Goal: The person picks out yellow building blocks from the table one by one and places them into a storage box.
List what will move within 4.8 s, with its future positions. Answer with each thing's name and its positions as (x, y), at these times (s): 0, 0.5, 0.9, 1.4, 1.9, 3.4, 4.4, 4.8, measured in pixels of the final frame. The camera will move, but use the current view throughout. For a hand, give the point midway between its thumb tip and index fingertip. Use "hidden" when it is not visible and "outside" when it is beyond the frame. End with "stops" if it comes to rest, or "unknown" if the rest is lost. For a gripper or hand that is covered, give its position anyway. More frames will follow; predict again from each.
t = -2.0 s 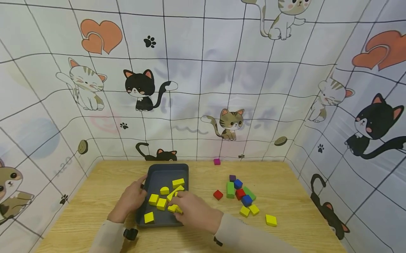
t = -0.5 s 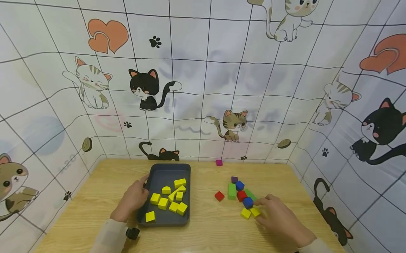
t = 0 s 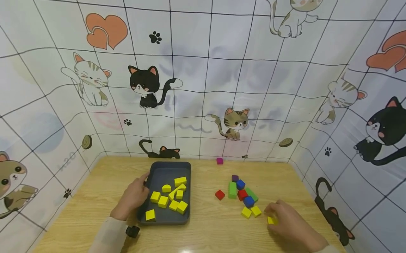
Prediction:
flat yellow block: (271, 221) (269, 220) (268, 219) (260, 215) (236, 209) (176, 211) (164, 215) (165, 216)
right hand: (268, 222) (266, 223) (264, 222) (255, 218) (233, 213) (174, 215) (166, 214) (179, 212)

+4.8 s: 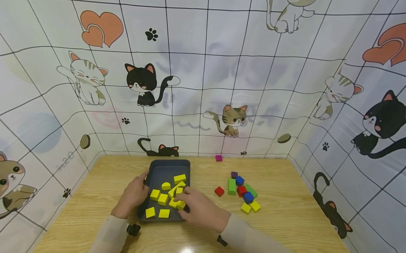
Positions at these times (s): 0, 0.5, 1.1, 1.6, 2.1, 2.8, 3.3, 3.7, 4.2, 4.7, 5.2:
small yellow square block: (246, 208) (246, 208) (246, 208) (245, 207) (244, 207) (237, 205) (217, 205) (196, 207) (181, 210) (180, 213) (180, 214)
right hand: (179, 209) (209, 205) (239, 206) (243, 208) (243, 211) (237, 207) (217, 209) (195, 211) (179, 214) (178, 215) (184, 213)

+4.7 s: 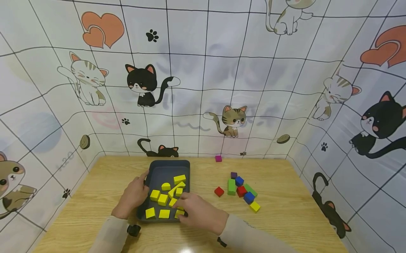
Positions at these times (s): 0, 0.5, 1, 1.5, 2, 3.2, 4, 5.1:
small yellow block: (255, 207) (255, 207) (255, 207) (255, 206) (255, 206) (249, 207) (222, 194) (191, 172)
right hand: (178, 215) (184, 213) (206, 209) (238, 206) (252, 209) (247, 210) (223, 197) (190, 175)

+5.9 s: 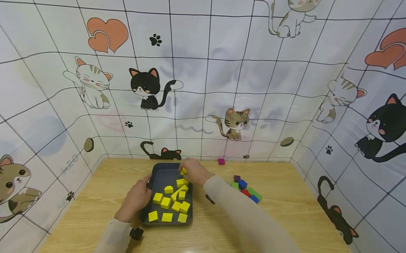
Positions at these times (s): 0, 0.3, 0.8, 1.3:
right hand: (183, 174) (185, 174) (190, 175) (205, 182)

